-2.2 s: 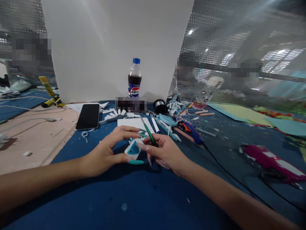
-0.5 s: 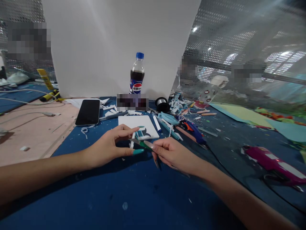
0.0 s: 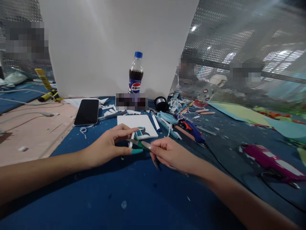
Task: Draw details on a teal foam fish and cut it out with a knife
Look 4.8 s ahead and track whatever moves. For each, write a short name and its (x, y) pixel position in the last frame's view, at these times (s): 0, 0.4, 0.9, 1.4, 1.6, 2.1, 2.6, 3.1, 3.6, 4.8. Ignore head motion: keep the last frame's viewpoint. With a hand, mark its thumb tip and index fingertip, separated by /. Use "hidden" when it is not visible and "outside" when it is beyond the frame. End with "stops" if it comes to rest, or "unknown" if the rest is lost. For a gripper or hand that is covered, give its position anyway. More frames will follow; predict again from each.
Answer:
green craft knife: (141, 145) (141, 146) (138, 148) (138, 150) (138, 150) (154, 130) (159, 121) (161, 120) (158, 123) (153, 123)
teal and white foam fish head: (131, 142) (132, 142) (132, 142) (133, 143) (133, 143) (132, 134) (125, 130) hidden hidden (128, 133)
left hand: (133, 149)/(142, 129) (135, 150)/(143, 130) (135, 150)/(144, 131) (134, 153)/(144, 135) (134, 152)/(143, 135) (133, 140)/(140, 125) (128, 125)/(134, 131) (118, 119)/(120, 112) (119, 119)/(116, 116) (129, 138)/(129, 127)
right hand: (145, 145)/(155, 161) (142, 146)/(153, 162) (140, 147)/(153, 163) (139, 148)/(153, 167) (140, 149)/(156, 168) (153, 129)/(152, 144) (156, 127)/(153, 130) (159, 128)/(153, 126) (160, 127)/(154, 129) (150, 129)/(156, 138)

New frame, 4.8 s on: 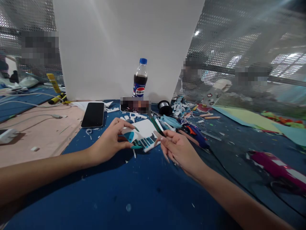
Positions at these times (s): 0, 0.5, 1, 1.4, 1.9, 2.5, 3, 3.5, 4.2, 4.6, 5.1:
green craft knife: (157, 127) (154, 133) (153, 140) (148, 150) (147, 151) (146, 154) (145, 154) (147, 152) (146, 155) (145, 157) (147, 153)
teal and white foam fish head: (132, 137) (133, 137) (133, 138) (132, 142) (133, 144) (135, 148) (135, 148) (135, 147) (135, 152) (136, 154) (135, 150)
left hand: (133, 142)/(133, 130) (132, 141)/(134, 131) (135, 142)/(137, 135) (138, 149)/(138, 137) (135, 152)/(139, 138) (139, 156)/(142, 143) (138, 155)/(142, 144) (135, 155)/(142, 142) (136, 154)/(144, 147) (135, 155)/(144, 149) (134, 152)/(142, 145)
right hand: (154, 133)/(159, 142) (156, 134)/(161, 151) (153, 144)/(152, 151) (147, 150)/(150, 156) (148, 149)/(150, 155) (148, 151)/(148, 158) (147, 150)/(149, 157) (147, 149)/(149, 156) (145, 153)/(148, 159) (144, 155)/(148, 161) (145, 152)/(148, 157)

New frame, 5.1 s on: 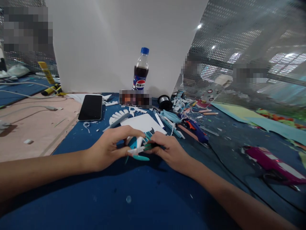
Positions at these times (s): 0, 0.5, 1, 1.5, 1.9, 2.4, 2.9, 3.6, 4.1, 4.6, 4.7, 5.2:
green craft knife: (147, 147) (147, 150) (148, 154) (148, 151) (148, 149) (149, 154) (150, 154) (147, 143) (147, 144) (148, 144) stops
teal and white foam fish head: (135, 144) (137, 149) (138, 154) (138, 152) (136, 150) (138, 155) (139, 157) (138, 141) (138, 141) (139, 142) (138, 143) (139, 147)
left hand: (134, 146)/(143, 139) (136, 148)/(147, 145) (138, 154)/(150, 148) (138, 151)/(150, 147) (140, 152)/(148, 146) (139, 155)/(150, 150) (135, 152)/(151, 154) (141, 151)/(145, 126) (139, 150)/(145, 133) (139, 152)/(148, 131) (139, 154)/(149, 132) (141, 157)/(149, 138)
right hand: (146, 146)/(149, 151) (146, 148)/(145, 154) (144, 153)/(144, 158) (143, 150)/(143, 155) (145, 149)/(142, 152) (145, 150)/(143, 155) (146, 151)/(145, 158) (149, 141)/(146, 146) (148, 143)/(146, 146) (148, 143)/(148, 147) (148, 143)/(147, 148) (146, 146)/(145, 150)

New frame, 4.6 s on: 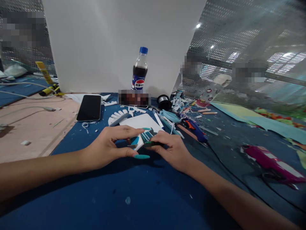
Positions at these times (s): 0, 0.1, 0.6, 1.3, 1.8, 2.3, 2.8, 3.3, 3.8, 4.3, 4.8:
green craft knife: (147, 144) (148, 145) (147, 146) (148, 146) (150, 146) (148, 149) (147, 149) (150, 145) (157, 131) (152, 137) (154, 141)
teal and white foam fish head: (138, 142) (137, 144) (138, 147) (139, 148) (138, 150) (139, 154) (139, 154) (138, 153) (133, 140) (131, 139) (132, 142)
left hand: (138, 153)/(147, 131) (138, 155)/(148, 132) (140, 157)/(148, 138) (139, 156)/(147, 139) (137, 158)/(148, 140) (139, 161)/(152, 142) (139, 164)/(152, 142) (137, 159)/(150, 141) (138, 147)/(140, 127) (137, 146)/(131, 131) (139, 147)/(130, 137)
right hand: (148, 143)/(147, 147) (147, 143)/(146, 148) (145, 146)/(144, 150) (145, 147)/(146, 151) (148, 146)/(147, 149) (145, 151)/(144, 153) (145, 151)/(145, 153) (147, 148)/(147, 148) (153, 133)/(155, 141) (146, 145)/(141, 143) (147, 146)/(139, 145)

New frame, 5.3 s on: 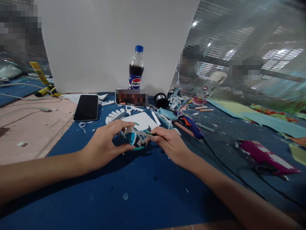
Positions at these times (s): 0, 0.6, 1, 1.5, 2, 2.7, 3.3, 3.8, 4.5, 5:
green craft knife: (149, 135) (145, 139) (145, 139) (144, 140) stops
teal and white foam fish head: (131, 138) (133, 141) stops
left hand: (131, 140)/(135, 125) (134, 144)/(136, 129) (134, 146)/(137, 129) (135, 147)/(139, 131) (137, 147)/(138, 130) (136, 150)/(140, 135) (134, 147)/(138, 129) (134, 147)/(139, 132) stops
right hand: (151, 136)/(149, 144) (149, 140)/(147, 145) (149, 140)/(148, 145) (149, 141)/(148, 145) (149, 141)/(147, 144) (146, 142)/(147, 146) (148, 143)/(146, 146) stops

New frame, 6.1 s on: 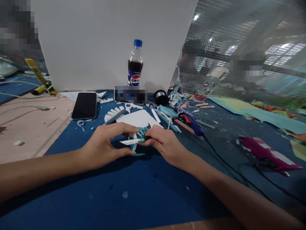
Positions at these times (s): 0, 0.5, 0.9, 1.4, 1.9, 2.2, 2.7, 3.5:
green craft knife: (142, 140) (143, 140) (144, 140) (144, 140) (143, 141) (142, 142) (142, 142) (158, 124)
teal and white foam fish head: (134, 142) (134, 141) (134, 142) (134, 142) (134, 142) (134, 142) (134, 143) (129, 136)
left hand: (135, 148)/(138, 132) (135, 148)/(140, 130) (134, 146)/(139, 130) (134, 148)/(140, 131) (134, 148)/(140, 131) (135, 147)/(140, 132) (135, 148)/(142, 134) (136, 141)/(131, 129)
right hand: (146, 141)/(146, 144) (149, 140)/(148, 144) (149, 141)/(148, 144) (149, 141)/(150, 145) (147, 142)/(149, 145) (147, 142)/(149, 146) (147, 144)/(148, 147) (157, 121)/(151, 137)

